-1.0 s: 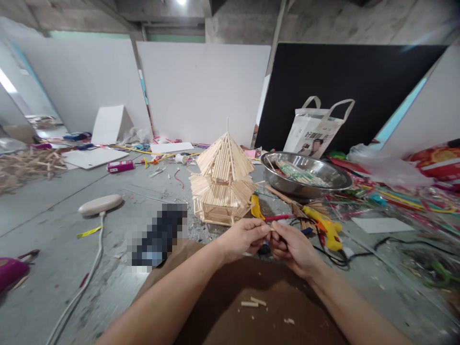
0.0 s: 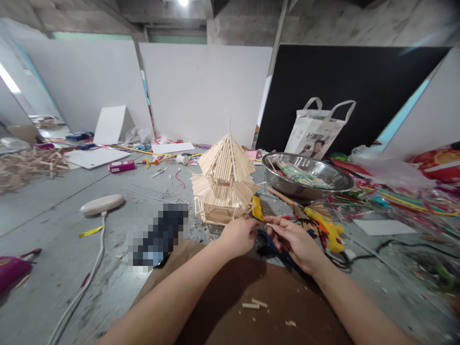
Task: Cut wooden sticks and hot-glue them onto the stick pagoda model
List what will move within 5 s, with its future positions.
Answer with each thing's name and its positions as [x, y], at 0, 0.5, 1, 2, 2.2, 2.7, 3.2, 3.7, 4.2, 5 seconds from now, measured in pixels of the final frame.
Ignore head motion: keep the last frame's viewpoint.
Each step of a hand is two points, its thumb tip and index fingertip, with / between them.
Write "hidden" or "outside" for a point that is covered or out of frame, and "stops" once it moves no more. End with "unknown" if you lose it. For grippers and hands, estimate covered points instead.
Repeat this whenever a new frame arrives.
yellow hot glue gun: [327, 227] [327, 227] [327, 227] [327, 227] [327, 227] [327, 227] [335, 220] [322, 183] [266, 173] [259, 174]
short wooden stick: [262, 221] [269, 216] [233, 185] [233, 184] [234, 184] [235, 183] [233, 180] [231, 179] [228, 176] [227, 175]
short wooden stick: [261, 233] [254, 235] [247, 237] stops
left hand: [256, 232]/[262, 229] [264, 216]/[263, 222] [234, 181]/[232, 189] [234, 179]/[231, 187] [234, 178]/[231, 186] [236, 178]/[232, 188] [233, 184]/[233, 191] [232, 183]/[232, 191] [228, 181]/[229, 189] [228, 180]/[229, 189]
right hand: [272, 224]/[267, 221] [278, 219]/[269, 212] [262, 231]/[257, 233] [261, 233]/[257, 236] [263, 231]/[258, 233] [326, 227]/[343, 234] [337, 220]/[344, 235] [315, 200]/[307, 190] [264, 187]/[267, 192] [259, 187]/[268, 200]

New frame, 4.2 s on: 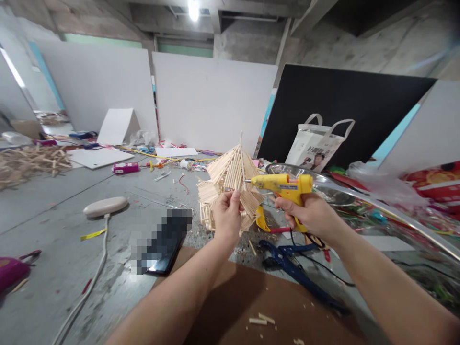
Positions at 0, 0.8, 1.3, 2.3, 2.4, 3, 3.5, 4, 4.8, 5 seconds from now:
yellow hot glue gun: [287, 189] [280, 190] [283, 185] [287, 194] [296, 194] [299, 198] [286, 193] stops
right hand: [276, 200]/[277, 204] [271, 200]/[279, 212] [272, 193]/[280, 208] [277, 204]/[283, 215] [284, 203]/[287, 212] [285, 206]/[287, 213] [273, 201]/[275, 210] stops

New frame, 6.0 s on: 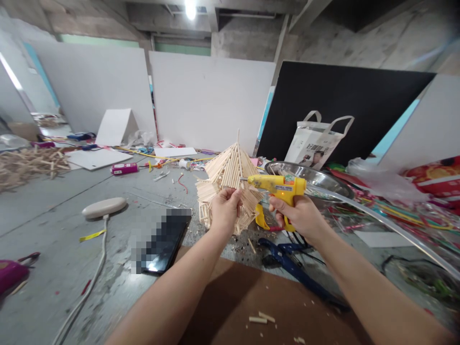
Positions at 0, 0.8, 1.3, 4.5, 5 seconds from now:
yellow hot glue gun: [281, 190] [322, 208] [320, 228] stops
short wooden stick: [252, 245] [252, 245] [256, 252] [223, 186] [223, 185]
left hand: [241, 188]/[239, 196] [255, 202]/[252, 208] [254, 254]/[258, 252] [220, 180]/[222, 186] [221, 179]/[223, 186]
right hand: [270, 198]/[272, 208] [312, 210]/[307, 218] [311, 225]/[312, 232] [314, 228]/[318, 234] unknown

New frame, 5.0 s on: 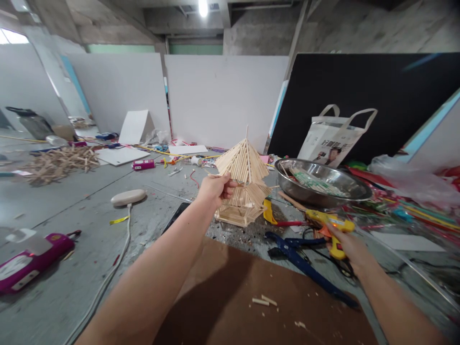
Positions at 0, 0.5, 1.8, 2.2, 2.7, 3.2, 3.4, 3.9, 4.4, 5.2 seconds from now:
yellow hot glue gun: [333, 226] [334, 225] hidden [265, 166] [264, 166] [266, 163] [266, 163] [265, 163] [265, 163] [275, 177]

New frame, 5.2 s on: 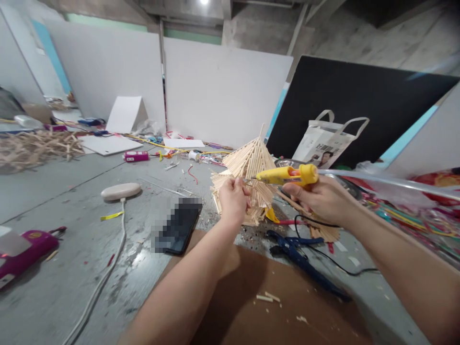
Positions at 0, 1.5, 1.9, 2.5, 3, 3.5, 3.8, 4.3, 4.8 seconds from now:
yellow hot glue gun: [292, 177] hidden hidden hidden [299, 175] [288, 174] [285, 174] stops

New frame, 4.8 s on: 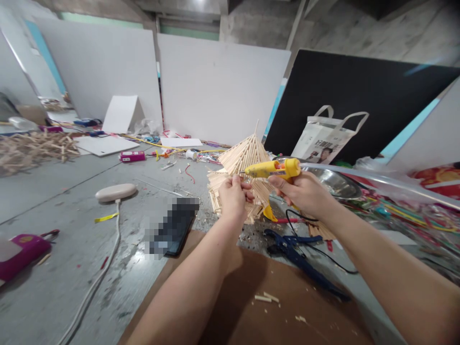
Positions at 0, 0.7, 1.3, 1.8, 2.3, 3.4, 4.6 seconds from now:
yellow hot glue gun: [277, 172] [278, 171] [277, 172] [281, 170] [280, 168] [282, 167] [336, 204]
left hand: [237, 175]/[242, 180] [238, 175]/[242, 180] [237, 175]/[242, 180] [239, 175]/[243, 181] [239, 176]/[244, 180] [239, 175]/[243, 180] [265, 190]/[271, 200]
right hand: [270, 179]/[276, 190] [271, 179]/[275, 188] [271, 180]/[275, 188] [273, 178]/[280, 189] [272, 176]/[275, 187] [276, 168]/[277, 181] [335, 201]/[330, 211]

